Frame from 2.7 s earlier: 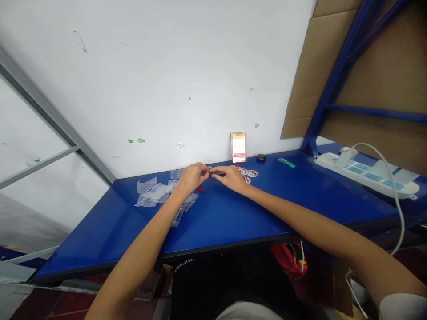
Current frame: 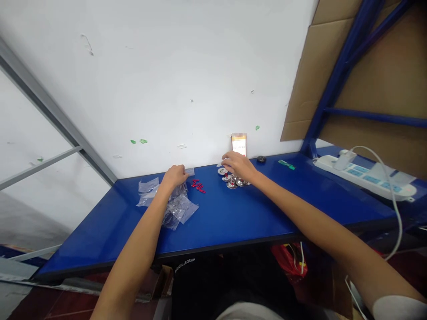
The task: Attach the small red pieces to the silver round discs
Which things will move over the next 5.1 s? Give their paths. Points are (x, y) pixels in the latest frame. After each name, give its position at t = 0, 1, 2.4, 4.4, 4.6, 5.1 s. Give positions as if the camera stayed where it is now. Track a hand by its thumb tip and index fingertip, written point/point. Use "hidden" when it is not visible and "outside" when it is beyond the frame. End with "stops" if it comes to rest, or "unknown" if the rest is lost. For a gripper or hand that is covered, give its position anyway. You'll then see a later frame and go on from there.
silver round disc: (221, 164) (214, 171) (215, 170) hidden hidden hidden
small red piece: hidden hidden hidden hidden (198, 178) (203, 167)
left hand: (186, 174)/(185, 174) (212, 172)/(213, 171) (214, 169)/(213, 169) (196, 180)/(197, 182) (199, 176)/(200, 177) (207, 168)/(206, 167)
right hand: (224, 165)/(223, 166) (218, 173)/(212, 172) (216, 169)/(214, 167) (223, 172)/(223, 175) (223, 172)/(224, 174) (222, 167)/(219, 165)

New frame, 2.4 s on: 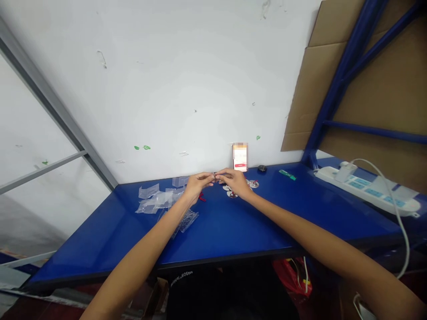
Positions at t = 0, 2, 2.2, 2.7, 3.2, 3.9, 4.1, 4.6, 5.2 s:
small red piece: hidden hidden (199, 185) (205, 175) (210, 177) (214, 179) (214, 179) (215, 177) (216, 175)
left hand: (215, 177)/(214, 177) (197, 187)/(198, 190) (199, 184)/(201, 184) (208, 176)/(208, 175) (212, 178)/(212, 179) (217, 180)/(216, 182) (216, 180)/(215, 182) (214, 177)/(215, 179) (218, 179)/(219, 183)
right hand: (217, 177)/(215, 175) (224, 181)/(224, 183) (224, 180)/(224, 182) (223, 175)/(220, 173) (223, 179)/(217, 177) (220, 180)/(214, 181) (219, 180)/(214, 180) (220, 179)/(216, 179) (219, 179)/(218, 179)

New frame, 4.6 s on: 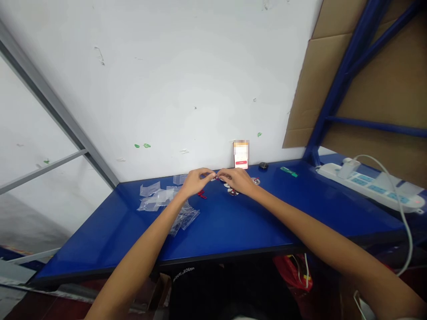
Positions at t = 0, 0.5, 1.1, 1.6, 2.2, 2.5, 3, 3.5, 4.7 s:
silver round disc: (218, 174) (219, 174) (236, 174) hidden hidden hidden hidden hidden hidden
small red piece: hidden hidden hidden hidden hidden hidden (196, 187) (198, 174) (213, 176)
left hand: (215, 175)/(216, 176) (219, 176)/(220, 180) (206, 175)/(205, 180) (203, 174)/(202, 178) (199, 179)/(200, 182) (196, 186)/(199, 187) (194, 189)/(193, 189) (198, 173)/(198, 173) (212, 177)/(214, 179)
right hand: (221, 177)/(217, 177) (220, 176)/(219, 176) (234, 175)/(234, 175) (228, 184)/(228, 182) (227, 181)/(226, 182) (225, 181)/(222, 181) (223, 181)/(224, 183) (223, 173)/(221, 174) (217, 181)/(215, 178)

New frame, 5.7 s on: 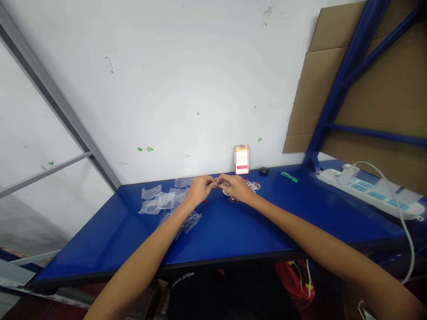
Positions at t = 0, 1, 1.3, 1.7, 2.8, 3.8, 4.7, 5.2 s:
small red piece: (216, 182) (218, 179) (218, 176) (225, 182) hidden hidden hidden hidden
small red piece: hidden hidden hidden hidden (199, 192) (212, 180) stops
left hand: (215, 183)/(217, 184) (218, 179)/(218, 181) (218, 180)/(218, 178) (219, 180)/(220, 178) (196, 193)/(198, 194) (214, 179)/(215, 179) (214, 183)/(214, 183) (217, 181)/(216, 182)
right hand: (219, 186)/(216, 183) (218, 182)/(217, 176) (221, 178)/(219, 179) (226, 181)/(225, 181) (225, 186)/(226, 188) (223, 181)/(219, 181) (219, 184)/(215, 182) (218, 183)/(216, 176)

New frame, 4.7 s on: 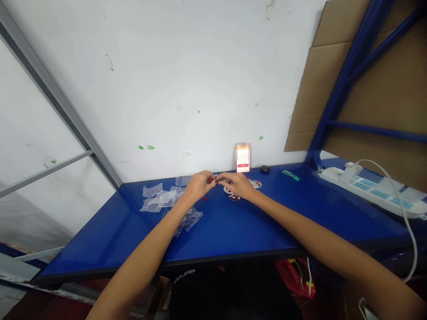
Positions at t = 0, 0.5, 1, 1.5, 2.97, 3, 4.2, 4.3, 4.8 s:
small red piece: hidden hidden hidden (204, 190) (206, 179) (206, 178) (214, 180) stops
left hand: (215, 181)/(215, 181) (218, 179)/(217, 181) (212, 171)/(216, 173) (205, 189)/(203, 192) (207, 180)/(206, 181) (208, 180)/(206, 181) (214, 184)/(215, 184) (215, 184)/(216, 184) (218, 182)/(217, 183)
right hand: (220, 182)/(216, 180) (219, 182)/(217, 174) (229, 174)/(229, 177) (233, 178)/(234, 180) (219, 183)/(217, 184) (219, 181)/(217, 183) (219, 183)/(216, 175) (218, 183)/(216, 177) (218, 183)/(215, 179)

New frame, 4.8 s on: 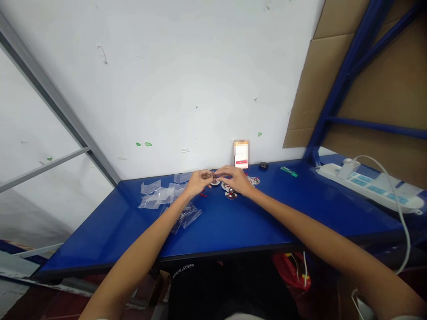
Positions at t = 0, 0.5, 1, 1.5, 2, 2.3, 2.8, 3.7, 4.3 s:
silver round disc: (214, 176) (213, 177) (212, 176) (213, 175) (233, 175) hidden hidden hidden hidden
small red piece: hidden hidden hidden hidden hidden (201, 190) (202, 190) (210, 174) (212, 177)
left hand: (216, 178)/(215, 179) (216, 177)/(215, 179) (215, 177)/(215, 179) (214, 176)/(214, 177) (203, 173)/(205, 175) (202, 192)/(200, 191) (199, 191)/(199, 190) (212, 177)/(212, 177) (210, 181)/(210, 179)
right hand: (216, 179)/(213, 175) (215, 180)/(213, 174) (216, 180)/(213, 174) (217, 176)/(215, 175) (232, 175)/(231, 177) (231, 177)/(235, 179) (219, 184)/(217, 185) (216, 179)/(211, 176) (215, 182)/(210, 174)

